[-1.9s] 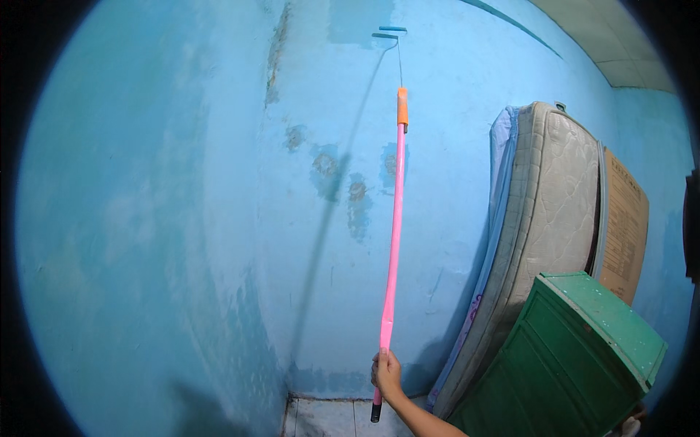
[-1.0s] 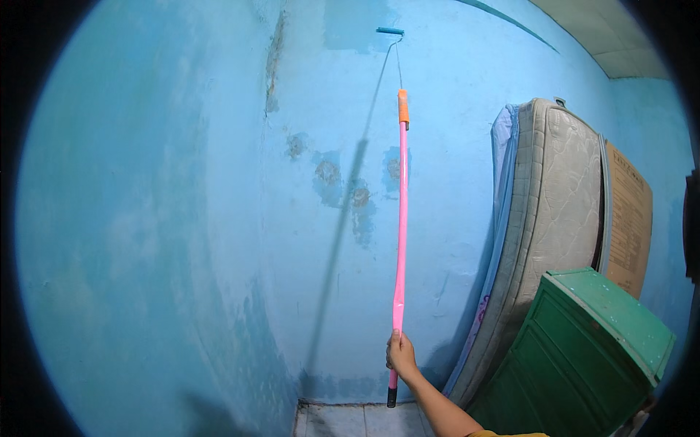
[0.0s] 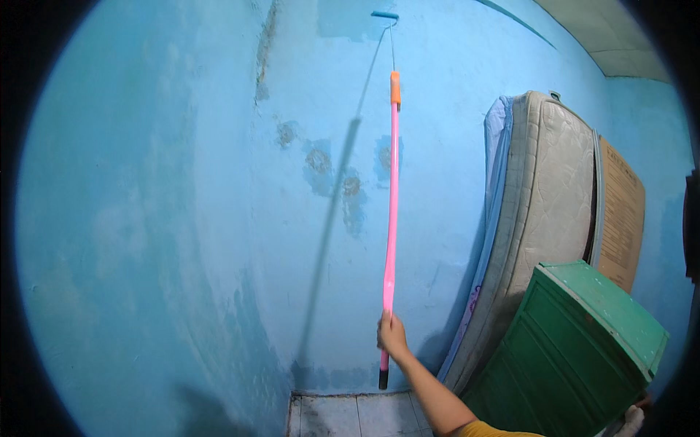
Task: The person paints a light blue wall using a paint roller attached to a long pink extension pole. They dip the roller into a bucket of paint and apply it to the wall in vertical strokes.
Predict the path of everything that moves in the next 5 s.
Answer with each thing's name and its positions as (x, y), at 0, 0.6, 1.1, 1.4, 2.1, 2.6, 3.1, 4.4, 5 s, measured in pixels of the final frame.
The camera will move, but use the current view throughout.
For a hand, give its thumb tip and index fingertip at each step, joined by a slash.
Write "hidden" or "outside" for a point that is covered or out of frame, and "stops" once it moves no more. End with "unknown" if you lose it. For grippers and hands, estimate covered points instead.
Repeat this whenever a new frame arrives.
paint roller with pink extension pole: (395, 180) (398, 173) (359, 208) (370, 228) (356, 208) (313, 223) (312, 226) (328, 251) (332, 256)
right hand: (386, 309)/(381, 324) (391, 317)/(385, 334) (358, 356)/(353, 368) (372, 376)/(368, 384) outside outside outside outside outside

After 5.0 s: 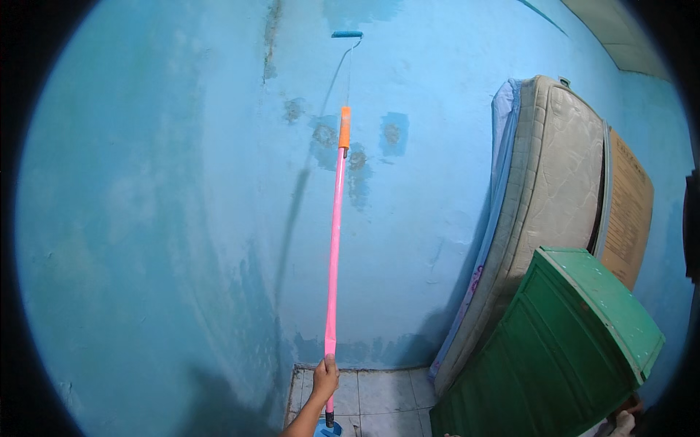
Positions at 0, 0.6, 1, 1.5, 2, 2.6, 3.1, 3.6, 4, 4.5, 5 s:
paint roller with pink extension pole: (336, 227) (354, 180) (369, 228) (371, 195) (377, 221) (363, 253) (369, 268) (372, 237) (365, 305) (351, 227) (345, 266)
left hand: (329, 352)/(335, 368) (343, 313)/(348, 333) (360, 357)/(364, 370) (364, 333)/(366, 345) (364, 364)/(366, 373) (353, 383)/(358, 390) (354, 399)/(360, 404) (361, 369)/(371, 382) (359, 414)/(363, 419) (348, 367)/(344, 362) (344, 398)/(342, 396)
right hand: (445, 433)/outside (443, 425)/(440, 432) (446, 426)/(443, 433) (437, 414)/(438, 419) (380, 364)/(378, 356) (353, 373)/(355, 382) (354, 390)/(356, 397) (362, 359)/(359, 363) (357, 421)/(357, 419) (344, 350)/(339, 355) (339, 386)/(336, 390)

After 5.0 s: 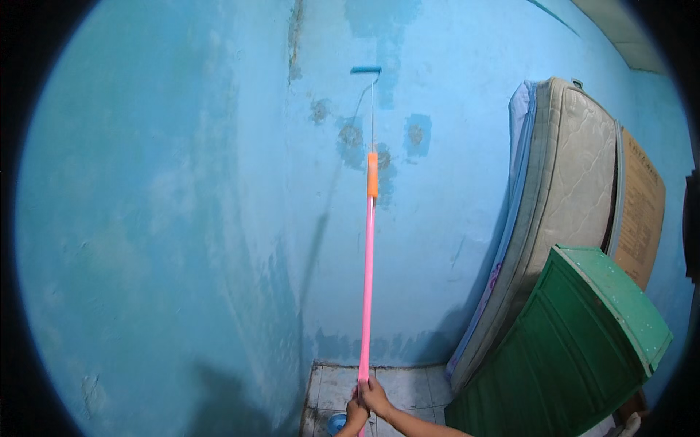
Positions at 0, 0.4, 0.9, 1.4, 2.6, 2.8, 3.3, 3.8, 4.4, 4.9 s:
paint roller with pink extension pole: (369, 262) (364, 280) (363, 244) (371, 298) (356, 300) (348, 258) (342, 270) (345, 302) (347, 296) (341, 197)
left hand: (366, 391)/(362, 389) (357, 400)/(355, 398) (351, 368)/(361, 381) (356, 409)/(359, 410) (348, 408)/(350, 408) (338, 378)/(341, 380) (330, 387)/(337, 394) (342, 412)/(343, 411) (339, 406)/(342, 406) (336, 320)/(346, 333)
right hand: (361, 378)/(358, 383) (354, 393)/(351, 396) (353, 358)/(349, 364) (355, 408)/(355, 408) (344, 409)/(344, 409) (338, 369)/(337, 373) (330, 379)/(331, 381) (335, 408)/(336, 410) (337, 405)/(337, 407) (336, 306)/(334, 311)

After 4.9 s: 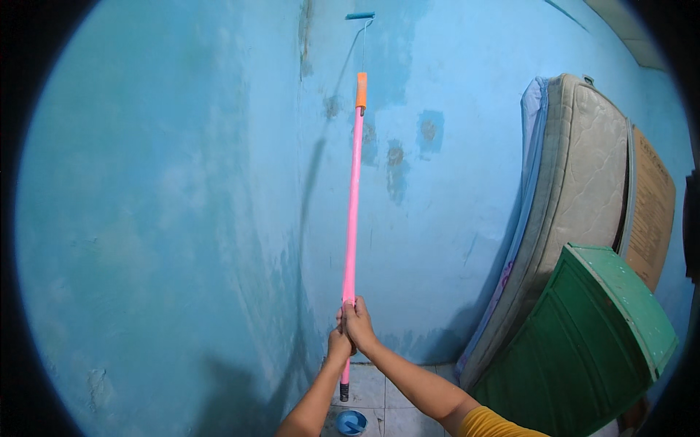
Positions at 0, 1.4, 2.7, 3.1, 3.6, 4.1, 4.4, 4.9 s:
paint roller with pink extension pole: (353, 191) (410, 281) (427, 211) (422, 220) (427, 183) (422, 287) (424, 274) (437, 176)
left hand: (346, 316)/(356, 329) (388, 411)/(385, 409) (384, 375)/(392, 376) (356, 390)/(363, 392) (352, 400)/(358, 402) (351, 408)/(355, 409) (357, 408)/(361, 410) (350, 410)/(356, 413)
right hand: (347, 301)/(345, 307) (388, 404)/(384, 409) (411, 324)/(404, 336) (411, 328)/(405, 341) (419, 292)/(412, 306) (409, 391)/(404, 399) (410, 384)/(406, 391) (429, 286)/(425, 301)

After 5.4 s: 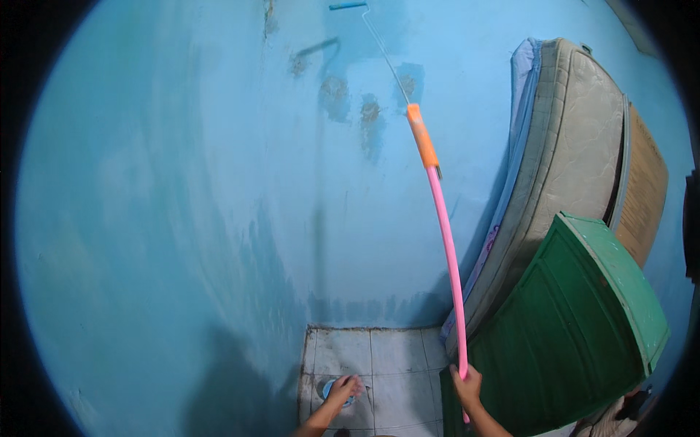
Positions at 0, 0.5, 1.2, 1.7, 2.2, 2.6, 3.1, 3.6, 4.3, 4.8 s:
paint roller with pink extension pole: (446, 232) (423, 353) (422, 389) (427, 391) (415, 395) (408, 398) (413, 396) (411, 399) (414, 408) (403, 402)
left hand: (354, 376)/(359, 381) (401, 348)/(414, 347) (413, 384)/(419, 391) (423, 392)/(429, 398) (402, 397)/(408, 401) (397, 400)/(401, 404) (404, 400)/(408, 404) (402, 401)/(405, 405) (412, 408)/(414, 415) (433, 410)/(439, 417)
right hand: (452, 368)/(459, 375) outside (553, 427)/(560, 413) (576, 387)/(577, 372) (505, 398)/(503, 386) (486, 407)/(485, 397) (493, 402)/(491, 392) (490, 408)/(489, 398) (506, 423)/(506, 411) (558, 425)/(559, 415)

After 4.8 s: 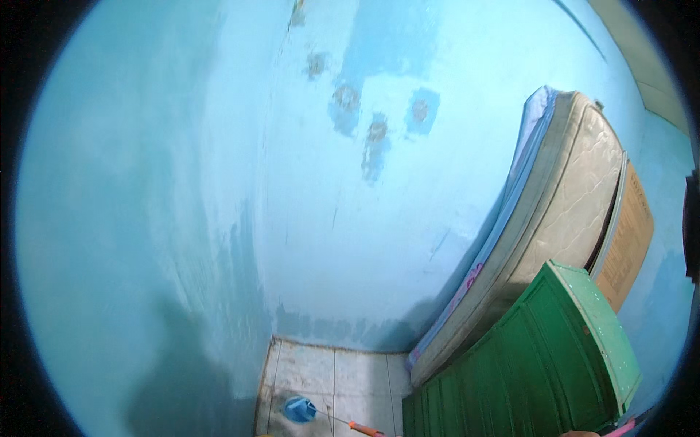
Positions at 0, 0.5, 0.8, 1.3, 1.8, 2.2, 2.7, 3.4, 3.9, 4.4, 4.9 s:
paint roller with pink extension pole: (377, 434) (416, 398) (440, 350) (465, 249) (381, 97) (321, 22) (312, 21) (305, 5) (306, 3) (297, 77) (310, 13)
left hand: outside (413, 386)/(418, 392) (443, 348)/(436, 347) (477, 239)/(462, 228) (290, 383)/(294, 378) (251, 424)/(259, 424) (252, 428)/(260, 428) (249, 431)/(256, 431) (249, 431)/(256, 431) (249, 434)/(255, 434) (254, 435)/(259, 433)
right hand: outside outside outside outside (355, 339)/(367, 301) (275, 204)/(301, 172) (267, 163)/(291, 140) (258, 115)/(283, 98) (254, 116)/(277, 100) (255, 235)/(272, 210) (263, 131)/(283, 114)

